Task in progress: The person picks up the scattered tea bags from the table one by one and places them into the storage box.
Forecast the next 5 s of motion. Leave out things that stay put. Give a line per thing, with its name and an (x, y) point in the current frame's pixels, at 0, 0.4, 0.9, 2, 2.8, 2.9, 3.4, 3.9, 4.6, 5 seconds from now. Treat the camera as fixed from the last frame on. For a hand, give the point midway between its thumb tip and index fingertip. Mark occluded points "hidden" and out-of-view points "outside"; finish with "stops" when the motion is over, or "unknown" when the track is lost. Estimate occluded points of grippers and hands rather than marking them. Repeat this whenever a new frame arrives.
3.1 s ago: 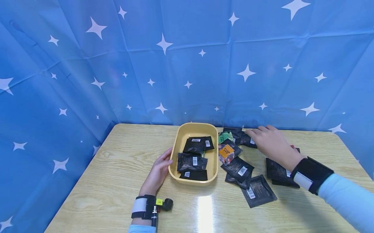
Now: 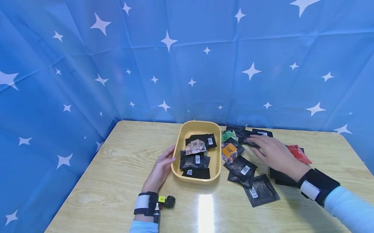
bright red tea bag: (299, 153) (296, 154) (292, 155) (286, 149) (250, 126) (241, 124) (213, 123) (198, 132) (197, 140) (199, 139)
right hand: (248, 144) (270, 147) (284, 153) (288, 151) (254, 128) (246, 126) (219, 126) (202, 131) (196, 143) (206, 144)

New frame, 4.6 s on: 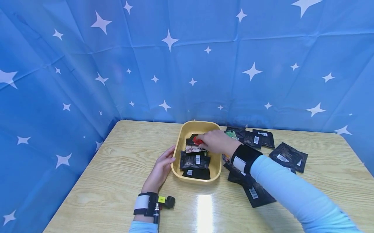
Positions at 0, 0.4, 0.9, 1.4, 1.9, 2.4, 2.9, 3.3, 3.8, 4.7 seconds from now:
black tea bag with pink front: (284, 155) (284, 155) (283, 155) (282, 155) (282, 155) (281, 155) (282, 153) (280, 150) (245, 140) (194, 171)
right hand: (197, 143) (207, 144) (240, 146) (267, 153) (282, 156) (282, 155) (284, 149) (280, 139) (244, 136) (193, 167)

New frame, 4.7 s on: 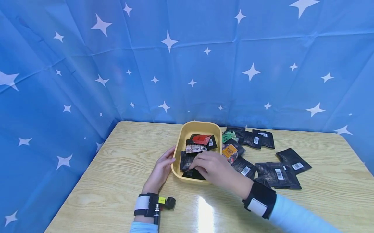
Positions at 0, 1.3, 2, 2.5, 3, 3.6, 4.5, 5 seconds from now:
black tea bag with pink front: (193, 171) (194, 161) stops
black tea bag with red front: (272, 174) hidden (271, 172) (273, 169) (270, 163) (238, 144) (205, 151) (199, 157)
right hand: (193, 167) (239, 161) (267, 170) (271, 164) (271, 157) (243, 142) (207, 147) (191, 166)

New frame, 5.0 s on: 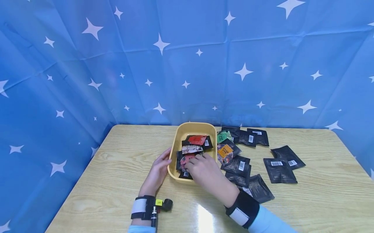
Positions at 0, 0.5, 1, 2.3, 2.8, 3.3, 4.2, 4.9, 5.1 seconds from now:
black tea bag with red front: (195, 157) (195, 157) (201, 162) stops
black tea bag with yellow-green label: (280, 171) (280, 171) (280, 171) (278, 170) (283, 167) (283, 162) (228, 130) (196, 135) (191, 138)
right hand: (187, 167) (187, 165) (222, 153) (274, 167) (280, 162) (282, 159) (231, 134) (199, 136) (196, 140)

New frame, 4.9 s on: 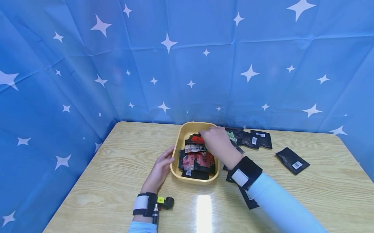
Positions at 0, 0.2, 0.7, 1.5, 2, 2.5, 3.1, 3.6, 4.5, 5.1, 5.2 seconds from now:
black tea bag with yellow-green label: (200, 135) (194, 137) (194, 139) (201, 137) stops
black tea bag with olive front: (293, 161) (293, 161) (293, 161) (293, 161) (293, 161) (293, 161) (288, 157) (289, 155) (277, 141) (240, 134) (233, 130)
right hand: (202, 136) (199, 140) (194, 147) (213, 138) (246, 144) (277, 152) (287, 162) (290, 161) (281, 144) (243, 135) (238, 134)

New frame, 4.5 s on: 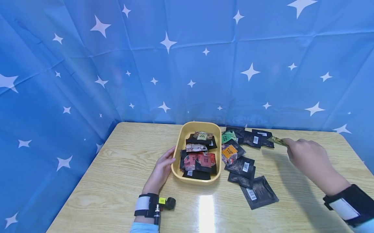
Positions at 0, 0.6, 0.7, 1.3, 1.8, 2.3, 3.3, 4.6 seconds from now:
black tea bag with olive front: (278, 141) (240, 134) (233, 130) (204, 141) (192, 157) (190, 166) (193, 161) (193, 161)
right hand: (283, 144) (244, 135) (239, 134) (210, 142) (195, 158) (190, 166) (204, 167) (252, 186)

